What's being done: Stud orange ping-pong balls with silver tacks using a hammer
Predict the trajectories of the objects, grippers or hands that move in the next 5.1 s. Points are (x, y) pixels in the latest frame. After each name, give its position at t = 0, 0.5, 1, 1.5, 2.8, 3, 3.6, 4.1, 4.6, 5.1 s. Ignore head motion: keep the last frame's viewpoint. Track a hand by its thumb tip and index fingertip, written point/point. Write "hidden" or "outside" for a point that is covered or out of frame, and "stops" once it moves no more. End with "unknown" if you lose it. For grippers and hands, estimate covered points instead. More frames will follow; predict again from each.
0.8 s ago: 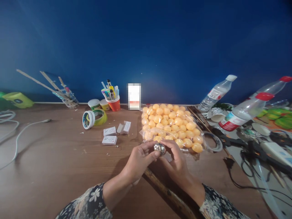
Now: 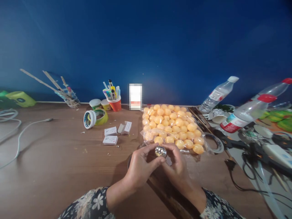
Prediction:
left hand: (165, 159)/(160, 143) (162, 157)/(160, 145) (158, 148)/(159, 144) (157, 146)/(157, 146) (159, 150)/(156, 145) (159, 151)/(157, 147) (161, 151)/(158, 148) (164, 155)/(166, 145) (165, 155)/(165, 146) (159, 148)/(159, 148)
right hand: (159, 157)/(162, 148) (159, 158)/(162, 149) (159, 157)/(161, 147) (160, 157)/(162, 143) (162, 150)/(160, 145) (161, 151)/(160, 147) (164, 149)/(162, 146) (170, 145)/(163, 148) (166, 148)/(162, 148) (162, 157)/(161, 149)

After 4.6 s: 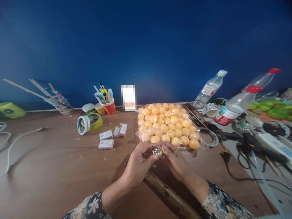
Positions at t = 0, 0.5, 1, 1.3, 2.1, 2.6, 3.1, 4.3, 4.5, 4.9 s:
ball studded with silver tacks: (157, 151) (156, 154) (156, 154) (156, 160) (103, 196) (98, 183) (105, 177) (159, 153) stops
small white box full of tacks: (106, 144) (106, 144) (106, 144) (106, 144) (106, 144) (106, 144) (107, 147) (171, 152) (172, 152) (164, 163)
left hand: (160, 155)/(160, 145) (154, 148)/(154, 148) (153, 148)/(154, 146) (156, 156)/(159, 148) (102, 189)/(111, 179) (103, 179)/(107, 170) (111, 182)/(111, 167) (145, 149)/(146, 144) (138, 151)/(140, 147) (167, 179)/(164, 154)
right hand: (161, 148)/(157, 148) (157, 158)/(156, 150) (156, 159)/(157, 149) (156, 167)/(157, 153) (121, 136)/(121, 139) (118, 143)/(118, 139) (109, 152)/(108, 145) (173, 161)/(170, 149) (174, 162)/(171, 150) (165, 179)/(161, 160)

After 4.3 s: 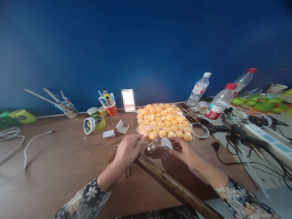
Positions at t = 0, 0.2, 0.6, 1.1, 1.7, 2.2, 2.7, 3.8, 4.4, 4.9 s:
small white box full of tacks: (167, 144) (168, 144) (159, 150) (158, 150) (158, 152) (159, 153) (160, 152) (165, 152) (164, 146) (163, 146)
left hand: (143, 141)/(145, 137) (138, 142)/(140, 140) (162, 161)/(159, 142) (155, 151)/(155, 143) (153, 156)/(156, 144) (150, 156)/(156, 144) (153, 154)/(157, 143) (153, 150)/(162, 148) (160, 147)/(161, 144) (162, 153)/(167, 139)
right hand: (169, 150)/(166, 141) (169, 151)/(167, 142) (160, 161)/(157, 148) (165, 154)/(157, 144) (166, 157)/(155, 145) (164, 158)/(156, 147) (164, 157)/(159, 145) (164, 158)/(160, 146) (168, 151)/(169, 151) (170, 153)/(162, 135)

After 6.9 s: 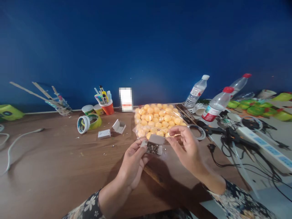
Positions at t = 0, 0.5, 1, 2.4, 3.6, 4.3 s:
small white box full of tacks: (153, 147) (150, 152) (149, 153) (151, 160) (114, 151) (115, 151)
left hand: (149, 145)/(149, 140) (149, 146)/(147, 150) (148, 146)/(145, 152) (151, 153)/(148, 159) (110, 147)/(109, 151) (153, 153)/(150, 142)
right hand: (168, 139)/(170, 135) (160, 154)/(160, 161) (156, 156)/(156, 160) unknown

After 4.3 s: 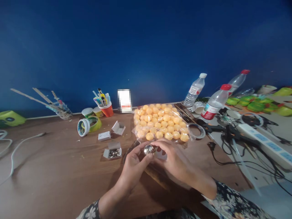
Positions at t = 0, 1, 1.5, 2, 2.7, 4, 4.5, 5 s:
ball studded with silver tacks: (149, 150) (154, 150) (154, 151) (154, 151) (154, 151) (154, 149) (153, 150) (134, 175)
left hand: (152, 153)/(149, 143) (153, 151)/(153, 144) (154, 152)/(153, 143) (154, 152)/(152, 143) (155, 153)/(151, 143) (156, 148)/(155, 145) (156, 152)/(157, 146) (134, 174)/(136, 165)
right hand: (154, 156)/(150, 147) (160, 153)/(162, 155) (160, 154)/(162, 157) (160, 154)/(162, 157) (160, 153)/(163, 156) (160, 150)/(162, 153) (156, 154)/(161, 156) (147, 149)/(148, 151)

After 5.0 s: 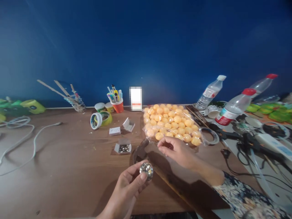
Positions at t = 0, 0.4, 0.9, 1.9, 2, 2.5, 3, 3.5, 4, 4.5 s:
ball studded with silver tacks: (146, 171) (124, 172) (121, 171) (139, 169) (144, 167) (157, 157) (159, 155) stops
silver tack: hidden hidden hidden (167, 130) (173, 132) (167, 159) stops
left hand: (146, 170)/(147, 161) (124, 171)/(125, 165) (121, 172)/(122, 165) (140, 169)/(140, 162) (145, 167)/(144, 160) (159, 158)/(155, 148) (161, 158)/(156, 147) stops
right hand: (159, 147)/(159, 149) (128, 149)/(129, 152) (125, 149)/(125, 152) (168, 129)/(169, 129) (174, 133)/(175, 134) (168, 158)/(169, 160) stops

